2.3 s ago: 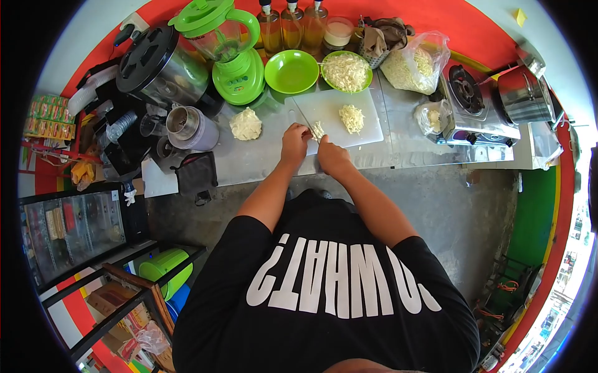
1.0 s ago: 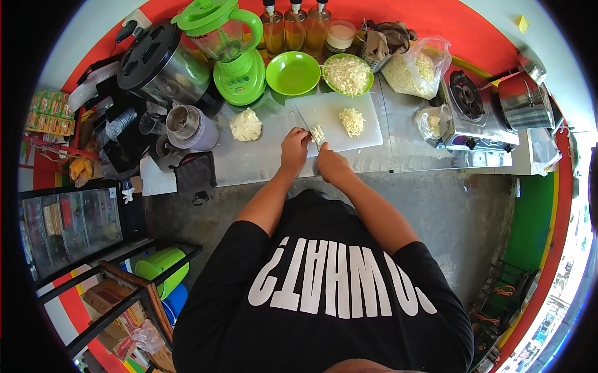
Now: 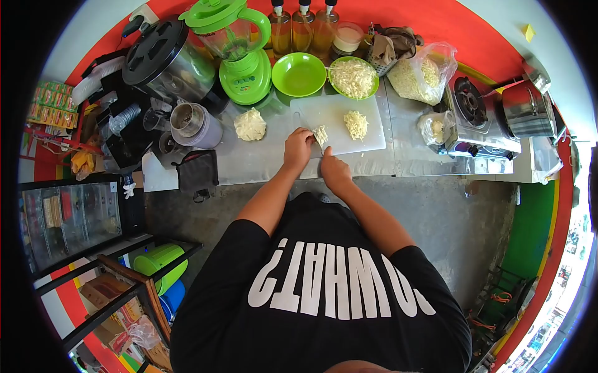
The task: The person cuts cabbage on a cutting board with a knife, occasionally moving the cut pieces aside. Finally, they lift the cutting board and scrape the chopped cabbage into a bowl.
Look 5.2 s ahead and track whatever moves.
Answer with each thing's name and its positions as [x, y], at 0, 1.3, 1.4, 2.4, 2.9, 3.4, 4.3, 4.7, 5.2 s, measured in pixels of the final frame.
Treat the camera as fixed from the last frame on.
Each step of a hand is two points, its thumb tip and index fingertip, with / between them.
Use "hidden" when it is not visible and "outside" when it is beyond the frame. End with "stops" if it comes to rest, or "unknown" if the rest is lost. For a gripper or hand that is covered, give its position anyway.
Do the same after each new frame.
kitchen knife: [314, 136] [315, 128] [316, 132] [315, 130] [322, 130] [315, 137] [318, 126] [316, 140] [346, 133]
small bunch of cabbage shreds: [321, 134] [321, 134] [321, 134] [321, 134] [321, 134] [321, 134] [321, 134] [321, 134] [362, 141]
left hand: [311, 138]/[311, 135] [313, 136]/[313, 134] [312, 136]/[313, 133] [311, 138]/[312, 137] [311, 137]/[310, 137] [313, 139]/[312, 138] [310, 139]/[310, 139] [303, 146]/[302, 141] [297, 146]/[291, 135]
right hand: [328, 163]/[331, 156] [326, 156]/[330, 151] [326, 160]/[331, 155] [326, 161]/[330, 153] [334, 161]/[336, 154] [330, 165]/[333, 157] [333, 158]/[335, 150] [340, 172]/[340, 162] [357, 166]/[363, 156]

